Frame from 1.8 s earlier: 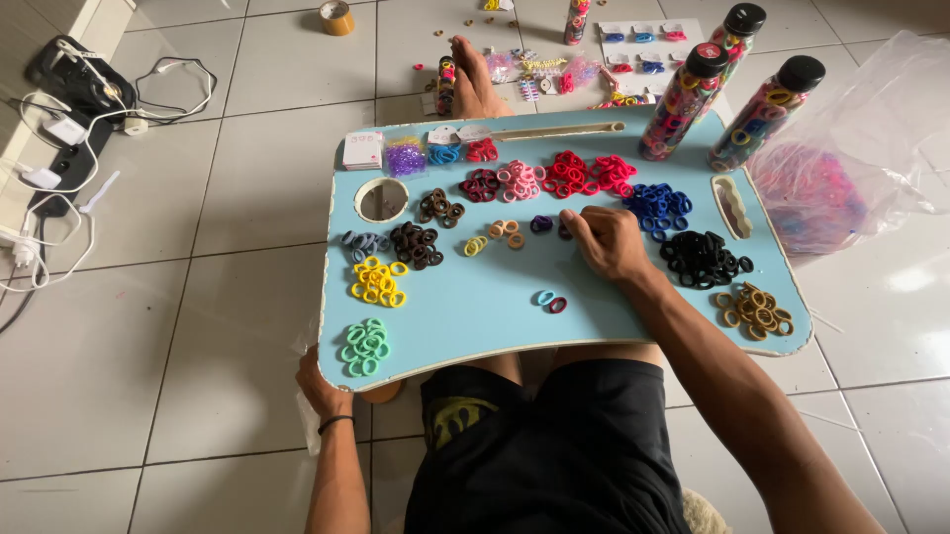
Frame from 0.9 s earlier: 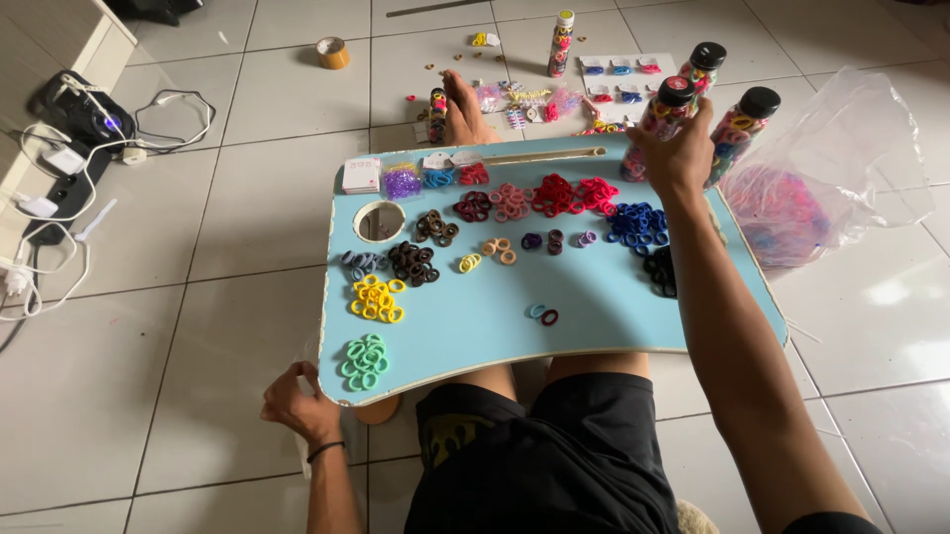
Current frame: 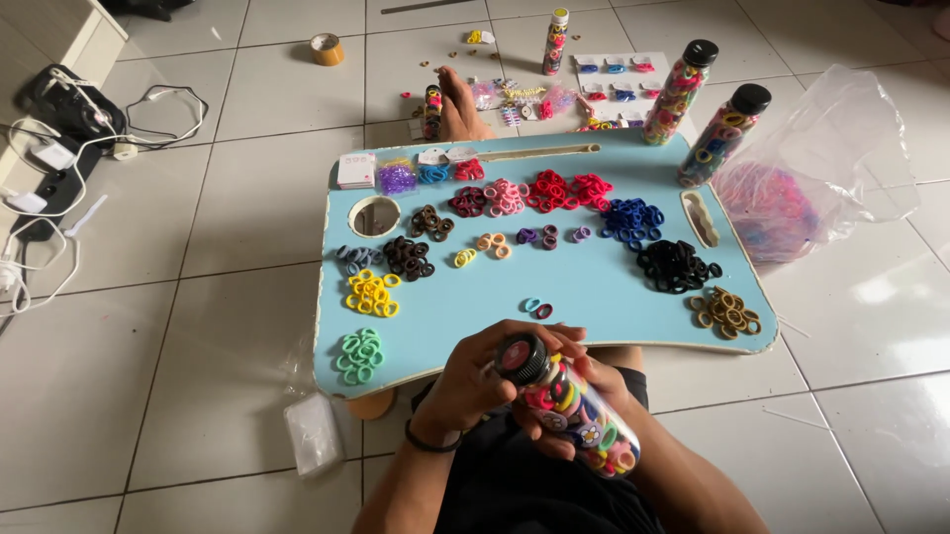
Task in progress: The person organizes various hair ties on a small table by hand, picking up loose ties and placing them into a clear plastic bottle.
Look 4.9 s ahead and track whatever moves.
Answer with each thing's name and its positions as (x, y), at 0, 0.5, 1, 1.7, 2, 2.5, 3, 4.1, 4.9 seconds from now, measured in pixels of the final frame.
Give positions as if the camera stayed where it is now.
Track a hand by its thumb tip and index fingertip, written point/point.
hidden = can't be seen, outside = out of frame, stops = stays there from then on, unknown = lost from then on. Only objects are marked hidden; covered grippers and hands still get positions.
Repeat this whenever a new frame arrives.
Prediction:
clear plastic bottle with stickers: (574, 411) (534, 382) (511, 318) (558, 282) (564, 296) (595, 257) (600, 236) (603, 229) (597, 246)
black bottle cap with red sticker: (521, 357) (495, 311) (440, 290) (495, 410) hidden hidden hidden hidden hidden
bunch of mixed-color hair ties: (579, 415) (537, 387) (513, 320) (562, 284) (569, 296) (598, 257) (600, 236) (603, 229) (597, 246)
left hand: (514, 390)/(556, 348) (499, 322)/(526, 300) (444, 304)/(451, 271) (484, 291)/(478, 266) (491, 307)/(488, 285) (521, 275)/(520, 270) (528, 293)/(517, 267) (528, 278)/(522, 258) (532, 295)/(527, 264)
right hand: (585, 360)/(512, 382) (540, 363)/(500, 343) (563, 343)/(538, 306) (611, 307)/(613, 264) (619, 309)/(611, 268) (639, 255)/(651, 207) (622, 218)/(645, 179) (635, 210)/(659, 167) (602, 235)/(625, 188)

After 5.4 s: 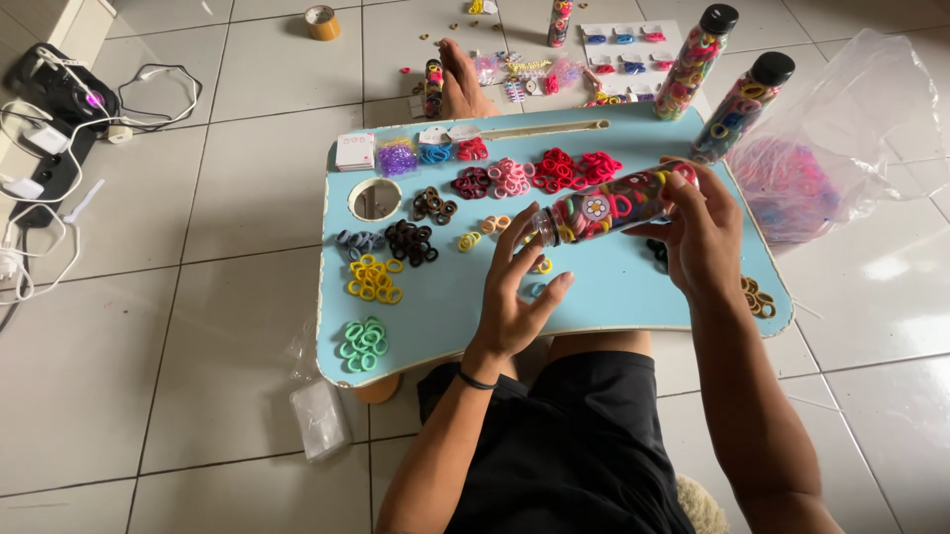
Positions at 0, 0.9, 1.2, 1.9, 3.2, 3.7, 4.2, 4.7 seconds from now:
clear plastic bottle with stickers: (612, 205) (604, 222) (611, 215) (612, 210) (615, 199) (602, 207) (595, 212) (616, 203)
bunch of mixed-color hair ties: (615, 205) (606, 222) (614, 215) (612, 210) (615, 199) (605, 206) (598, 209) (618, 202)
left hand: (570, 273)/(555, 231) (553, 265)/(562, 235) (548, 258)/(543, 246) (548, 261)/(546, 252) (522, 242)/(516, 225) (548, 253)/(545, 240) (550, 252)/(553, 250) (524, 253)/(547, 235)
right hand: (678, 175)/(668, 159) (657, 194)/(654, 176) (661, 189)/(665, 165) (626, 199)/(656, 146) (596, 215)/(637, 183) (616, 189)/(614, 195) (601, 194)/(597, 199) (636, 183)/(619, 189)

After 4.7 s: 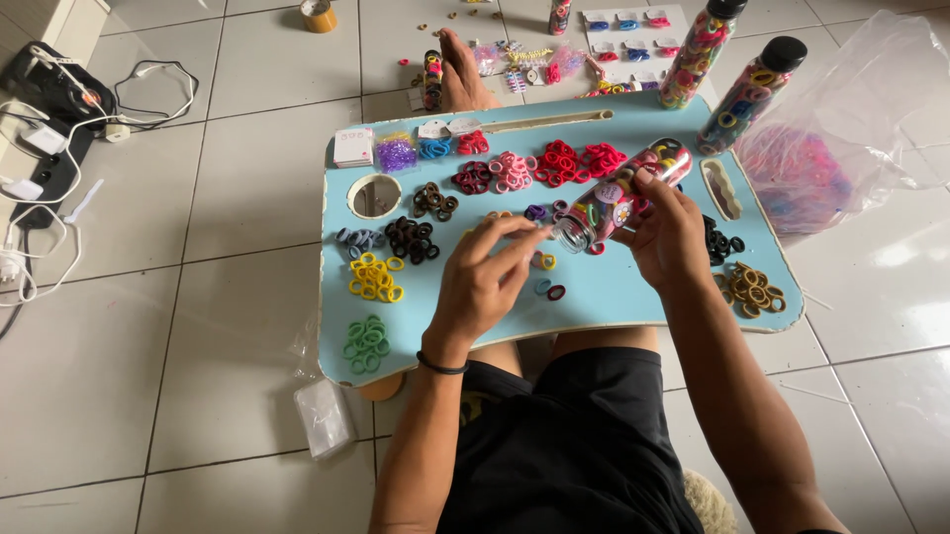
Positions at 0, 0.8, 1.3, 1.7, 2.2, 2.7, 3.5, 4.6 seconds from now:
clear plastic bottle with stickers: (620, 194) (545, 240) (469, 243) (494, 245) (493, 214) (500, 214) (472, 220) (487, 221)
bunch of mixed-color hair ties: (623, 193) (557, 259) (488, 243) (507, 240) (513, 212) (523, 210) (510, 218) (525, 219)
left hand: (527, 248)/(551, 229) (574, 277)/(556, 224) (500, 262)/(483, 218) (529, 269)/(531, 222) (522, 233)/(547, 199) (524, 244)/(556, 200) (504, 244)/(521, 201) (518, 255)/(541, 209)
right hand: (642, 174)/(624, 180) (601, 202)/(573, 214) (559, 270)/(542, 241) (532, 285)/(523, 251) (517, 270)/(507, 247) (529, 253)/(535, 232) (550, 257)/(546, 230) (534, 262)/(536, 255)

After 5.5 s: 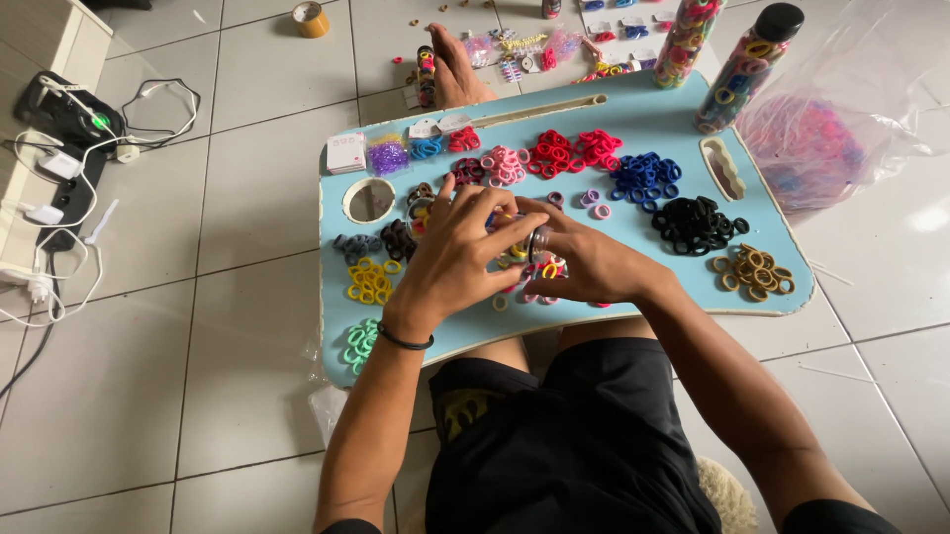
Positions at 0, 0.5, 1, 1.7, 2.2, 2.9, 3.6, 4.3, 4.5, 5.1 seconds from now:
clear plastic bottle with stickers: (482, 227) (476, 225) (475, 221) (454, 228) (409, 219) (373, 229) (380, 232) (378, 238) (383, 242) (477, 184)
left hand: (518, 264)/(540, 217) (509, 252)/(529, 216) (509, 245)/(531, 204) (493, 247)/(508, 206) (449, 237)/(453, 182) (416, 239)/(406, 187) (426, 242)/(415, 191) (421, 250)/(412, 196) (425, 255)/(418, 203) (518, 205)/(535, 192)
right hand: (522, 288)/(501, 245) (524, 275)/(516, 258) (524, 255)/(524, 233) (548, 250)/(543, 229) (549, 217)/(537, 205) (509, 183)/(523, 183) (489, 220)/(480, 209) (424, 257)/(438, 242) (443, 251)/(457, 242) (520, 261)/(509, 213)

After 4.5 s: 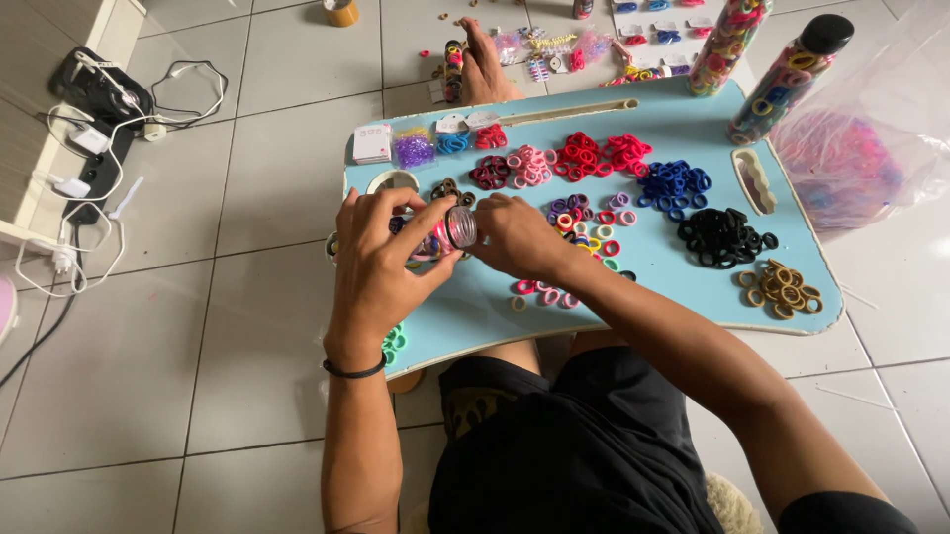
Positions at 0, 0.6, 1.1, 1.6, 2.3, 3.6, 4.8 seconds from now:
clear plastic bottle with stickers: (413, 236) (512, 185) (512, 188) (491, 205) (513, 200) (464, 203) (588, 164)
left hand: (452, 252)/(451, 200) (551, 208)/(571, 197) (538, 211)/(570, 202) (520, 236)/(543, 201) (549, 228)/(571, 197) (502, 231)/(520, 198) (513, 246)/(504, 225)
right hand: (467, 249)/(481, 241) (548, 264)/(542, 216) (550, 251)/(559, 250) (558, 247)/(557, 228) (530, 270)/(533, 221) (572, 256)/(561, 224) (551, 230)/(574, 167)

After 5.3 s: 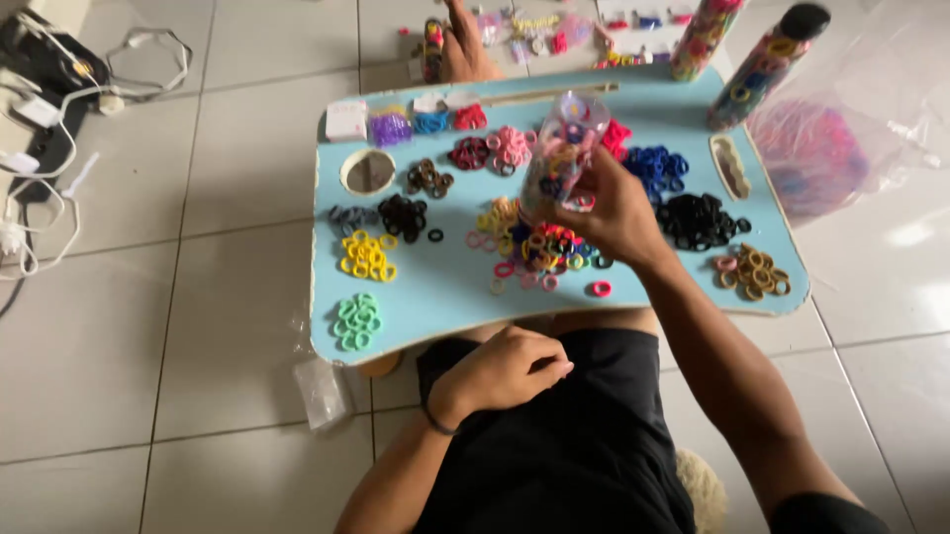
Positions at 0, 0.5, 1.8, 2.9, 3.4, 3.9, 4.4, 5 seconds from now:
clear plastic bottle with stickers: (563, 157) (564, 143) (584, 150) (568, 159) (579, 152) (580, 147) (562, 159) (577, 153)
left hand: (570, 360)/(558, 373) (511, 329)/(510, 309) (506, 249)/(499, 238) (538, 224)/(534, 196) (516, 224)/(518, 203) (518, 228)/(515, 213) (553, 237)/(538, 175) (527, 225)/(525, 206)
right hand: (537, 212)/(561, 161) (531, 207)/(560, 150) (558, 192)/(573, 154) (540, 184)/(547, 167) (547, 174)/(560, 157) (547, 193)/(580, 148) (535, 194)/(546, 164) (548, 176)/(559, 157)

